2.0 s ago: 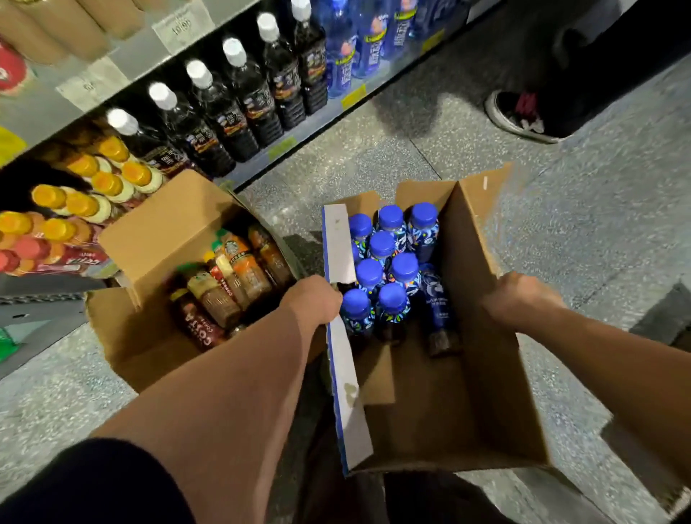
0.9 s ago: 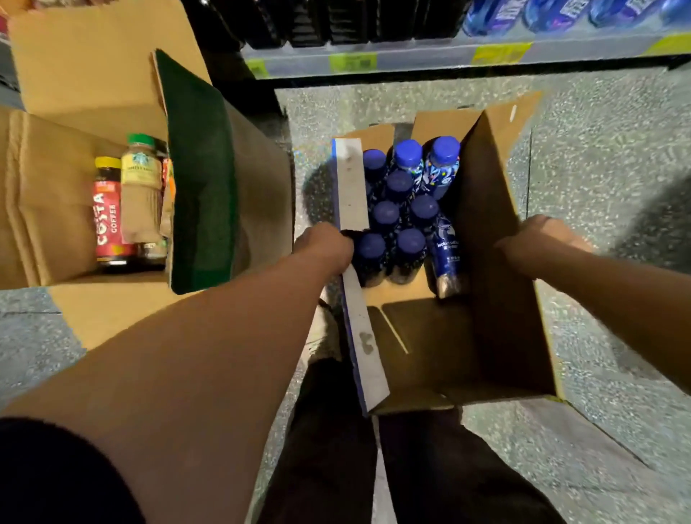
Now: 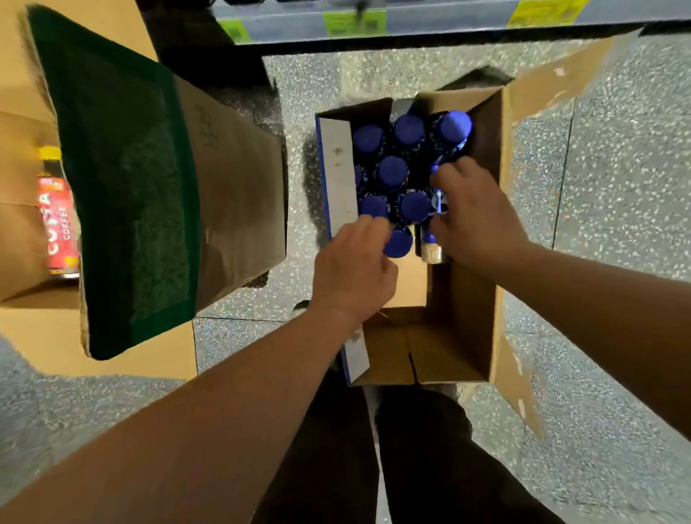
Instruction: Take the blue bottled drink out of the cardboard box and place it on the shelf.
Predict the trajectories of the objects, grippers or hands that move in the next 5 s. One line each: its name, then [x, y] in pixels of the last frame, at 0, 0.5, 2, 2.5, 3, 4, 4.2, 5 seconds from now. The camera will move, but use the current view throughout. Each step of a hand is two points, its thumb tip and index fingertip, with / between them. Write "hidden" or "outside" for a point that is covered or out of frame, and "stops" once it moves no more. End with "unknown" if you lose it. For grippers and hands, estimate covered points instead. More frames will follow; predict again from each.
left hand: [384, 251]/[382, 237] [412, 248]/[404, 219] unknown
right hand: [441, 210]/[439, 190] [423, 208]/[405, 188] unknown

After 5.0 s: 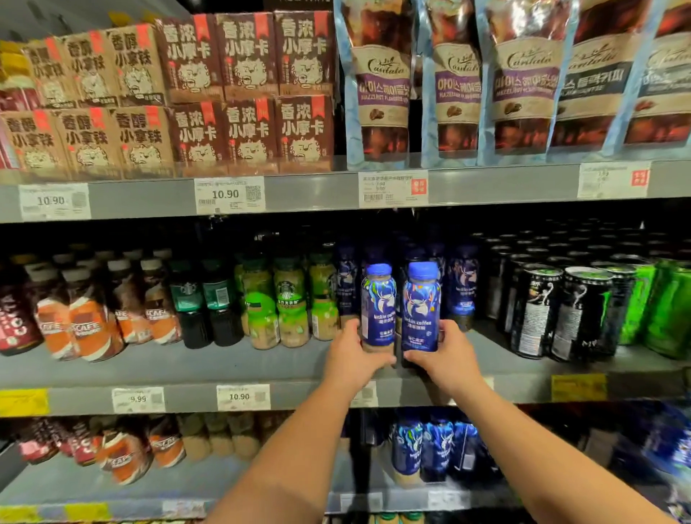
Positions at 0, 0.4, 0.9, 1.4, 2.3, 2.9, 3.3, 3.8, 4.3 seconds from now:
blue coffee bottle with tan base: [378, 311] [397, 312] [417, 306] [419, 303] stops
blue coffee bottle with dark base: [421, 311] [452, 312] [470, 301] stops
left hand: [400, 358]/[367, 321] [407, 336]/[389, 324] [431, 338]/[406, 326] [432, 332]/[408, 328] [419, 358]/[403, 348] [344, 500]/[334, 482] outside outside outside
right hand: [403, 358]/[425, 331] [440, 349]/[454, 324] [458, 338]/[472, 327] [455, 333]/[478, 328] [462, 347]/[480, 338] [394, 493]/[404, 473] outside outside outside

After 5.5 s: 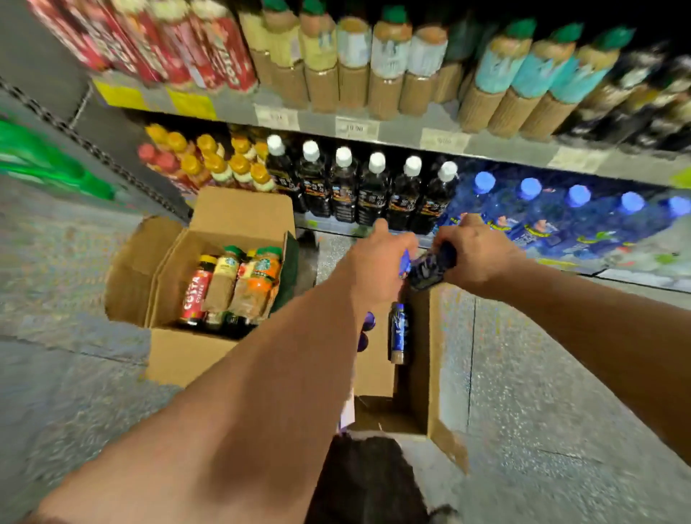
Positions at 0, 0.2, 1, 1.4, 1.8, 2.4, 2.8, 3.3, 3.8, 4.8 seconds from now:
blue coffee bottle with dark base: [403, 266] [426, 245] hidden hidden hidden hidden hidden hidden hidden hidden
blue coffee bottle with dark base: [430, 267] [472, 265] hidden hidden hidden hidden hidden hidden hidden hidden
left hand: [393, 269]/[408, 253] [430, 259]/[436, 232] unknown
right hand: [439, 267]/[435, 255] [485, 256]/[474, 231] unknown

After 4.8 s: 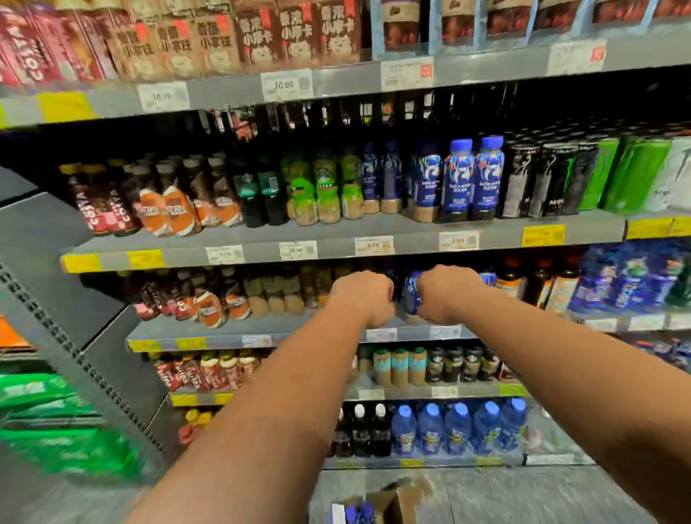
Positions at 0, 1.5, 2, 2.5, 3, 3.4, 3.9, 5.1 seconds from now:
blue coffee bottle with dark base: hidden hidden outside outside [350, 497] [335, 473] [317, 444] [355, 355]
blue coffee bottle with tan base: [366, 513] [366, 513] [366, 515] [368, 519] [358, 485] [357, 468] [351, 419] [421, 344]
left hand: [389, 302]/[389, 300] outside outside outside [347, 495]/[348, 489] [337, 478]/[336, 459] [315, 419]/[322, 403] [367, 307]/[368, 262]
right hand: [420, 300]/[425, 292] outside outside/[364, 499] [373, 521]/[369, 504] [364, 484]/[361, 475] [362, 466]/[357, 454] [346, 393]/[339, 381] [381, 306]/[394, 271]

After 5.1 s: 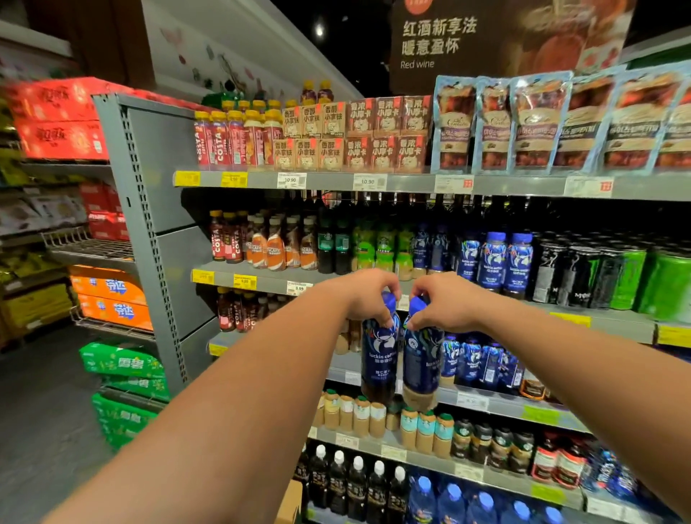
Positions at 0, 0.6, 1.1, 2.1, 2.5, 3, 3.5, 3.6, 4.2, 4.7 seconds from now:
blue coffee bottle with dark base: [379, 349] [413, 263] [434, 258] [470, 269] stops
blue coffee bottle with tan base: [422, 353] [457, 271] [482, 253] [490, 259] [449, 259] [438, 269] [438, 268] [441, 267] [445, 264] [447, 264]
left hand: [392, 323]/[398, 298] [417, 236]/[428, 222] [438, 231]/[449, 220] [465, 242]/[471, 230] [450, 258]/[447, 240] [439, 265]/[435, 252] [419, 286]/[427, 276] [423, 285]/[434, 271] [427, 269]/[432, 269] [396, 281]/[398, 282]
right hand: [401, 325]/[414, 306] [440, 241]/[453, 229] [463, 221]/[474, 214] [477, 223]/[480, 219] [435, 223]/[445, 216] [454, 275]/[446, 271] [435, 288]/[433, 287] [429, 285]/[432, 282] [425, 283]/[435, 281] [425, 288]/[432, 292]

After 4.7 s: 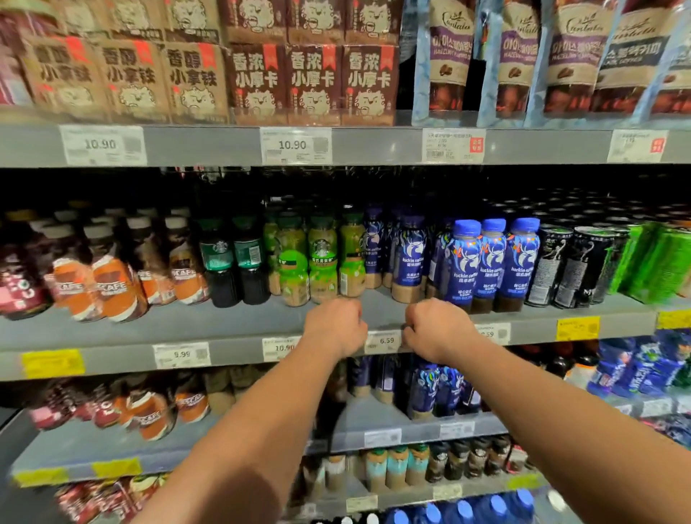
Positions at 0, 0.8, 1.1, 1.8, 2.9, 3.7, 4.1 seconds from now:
left hand: [359, 315]/[356, 311] outside outside outside outside outside outside
right hand: [408, 322]/[414, 322] outside outside outside outside outside outside

